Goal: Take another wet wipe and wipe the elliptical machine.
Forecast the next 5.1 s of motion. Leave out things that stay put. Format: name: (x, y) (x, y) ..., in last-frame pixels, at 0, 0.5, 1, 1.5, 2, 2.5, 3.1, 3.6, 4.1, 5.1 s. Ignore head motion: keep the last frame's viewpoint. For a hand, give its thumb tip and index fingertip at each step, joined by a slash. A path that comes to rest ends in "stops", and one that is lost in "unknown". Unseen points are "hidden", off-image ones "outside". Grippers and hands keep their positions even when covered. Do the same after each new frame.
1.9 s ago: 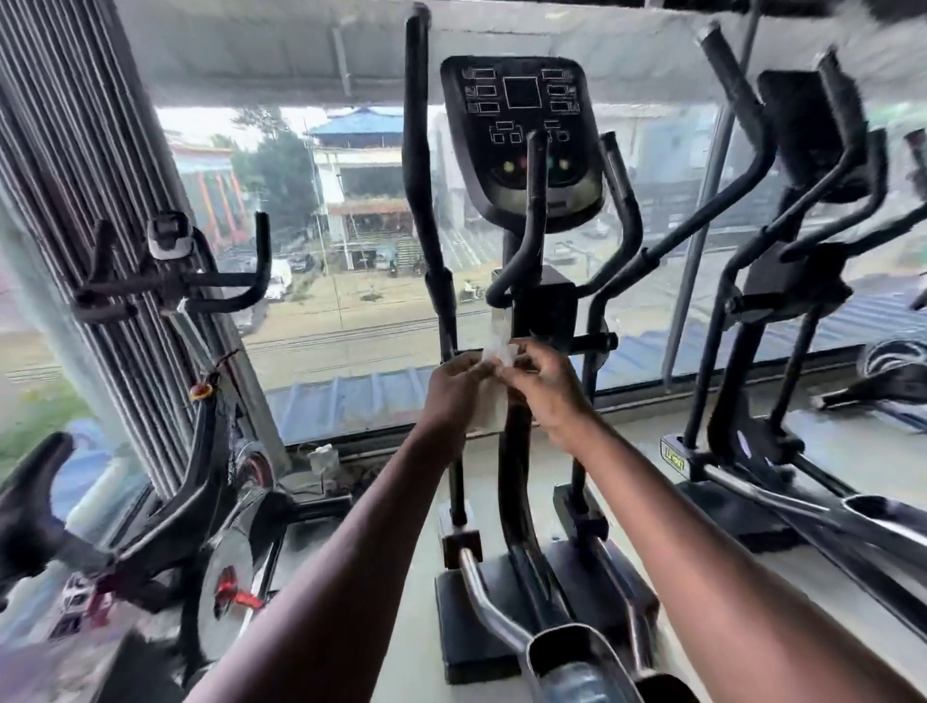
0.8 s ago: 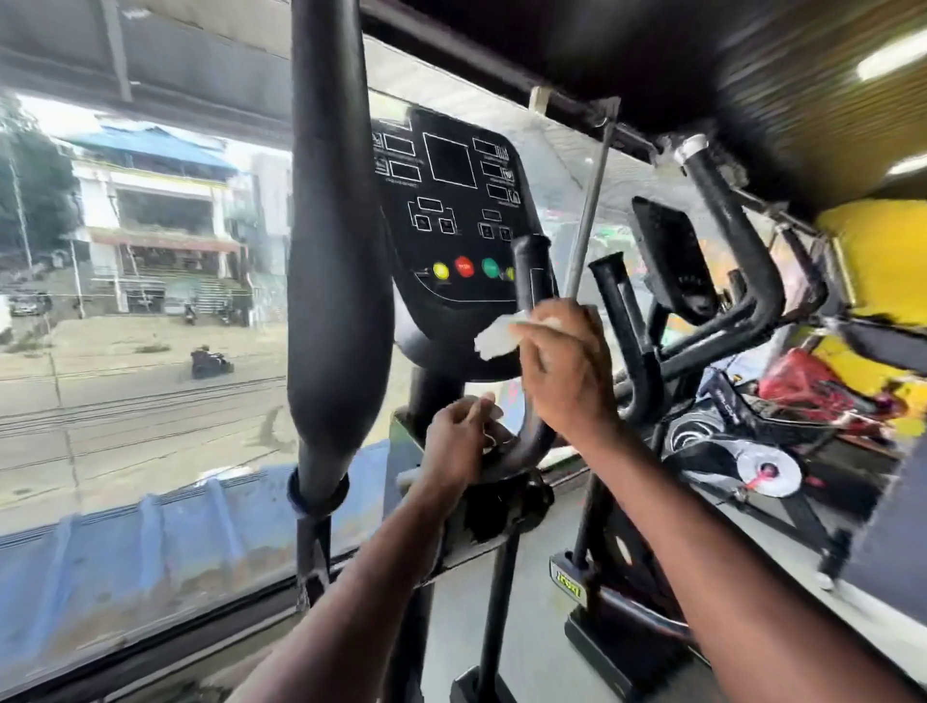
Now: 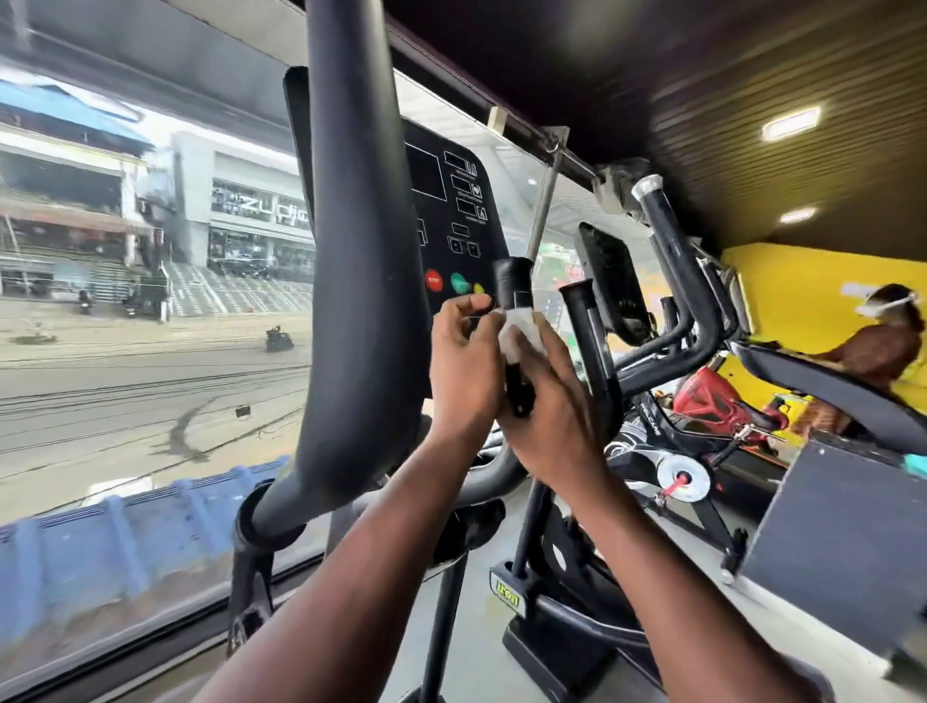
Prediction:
white wet wipe: (520, 330) (504, 277) (524, 308) (511, 455) (482, 464) (455, 473) hidden hidden hidden hidden
left hand: (496, 312)/(491, 300) (551, 290)/(524, 281) (526, 282)/(512, 295) (501, 449)/(512, 472) (539, 380)/(503, 349) (440, 453)/(462, 462) (424, 459)/(439, 488) (428, 463)/(449, 481) (377, 477)/(402, 486) (353, 504)/(373, 488)
right hand: (497, 378)/(519, 307) (488, 339)/(500, 270) (564, 337)/(564, 317) (505, 326)/(500, 332) (499, 341)/(505, 356) (510, 364)/(505, 377) (509, 393)/(508, 404) (510, 407)/(504, 421) (512, 405)/(508, 422) (517, 405)/(509, 424)

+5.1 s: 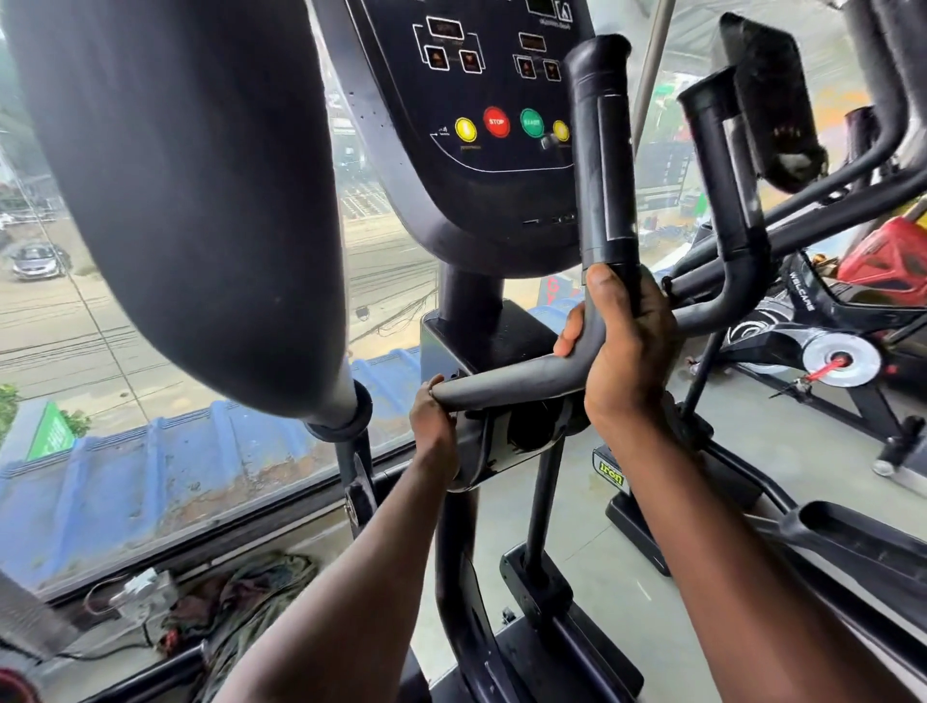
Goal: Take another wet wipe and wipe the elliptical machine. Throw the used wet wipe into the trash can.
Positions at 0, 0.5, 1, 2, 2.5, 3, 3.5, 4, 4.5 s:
white wet wipe: hidden hidden (611, 336) (625, 349) outside hidden hidden hidden hidden
left hand: (430, 393)/(450, 377) (569, 319)/(598, 298) (591, 230)/(696, 274) (600, 392)/(591, 332) outside unknown
right hand: (598, 267)/(589, 294) (602, 264)/(590, 275) (623, 329)/(608, 321) (593, 348)/(612, 355) outside unknown

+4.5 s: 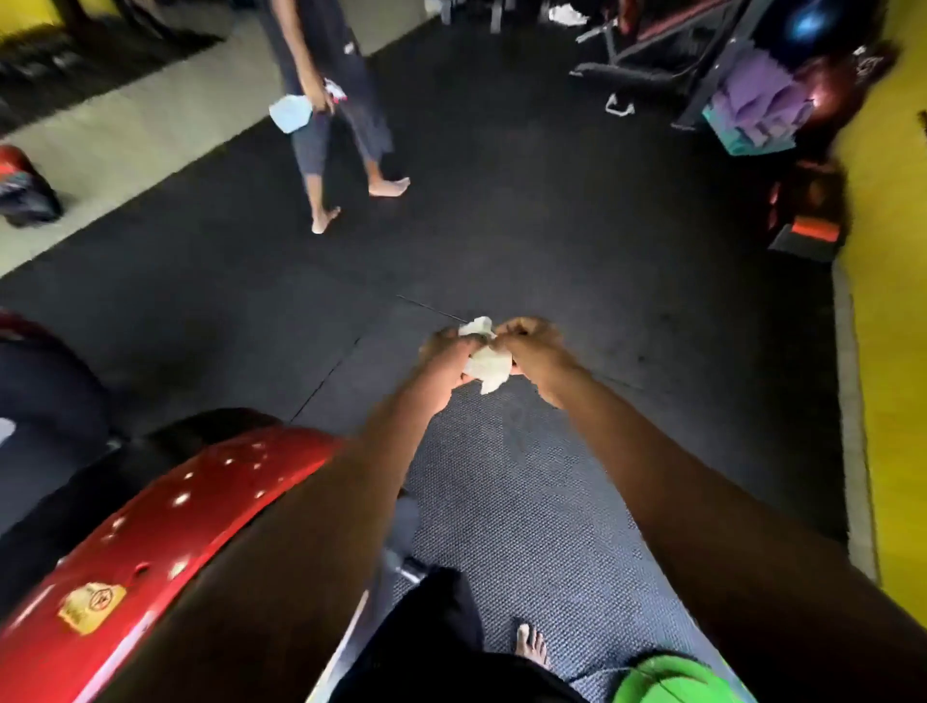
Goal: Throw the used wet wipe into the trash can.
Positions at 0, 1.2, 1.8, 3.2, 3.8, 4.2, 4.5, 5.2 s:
white wet wipe: (487, 357) (177, 65) (23, 34) outside outside outside outside outside
left hand: (476, 331)/(474, 325) (170, 58)/(169, 64) (3, 27)/(3, 18) outside outside outside outside outside
right hand: (488, 339)/(486, 330) (175, 58)/(177, 60) (25, 25)/(13, 20) outside outside outside outside outside

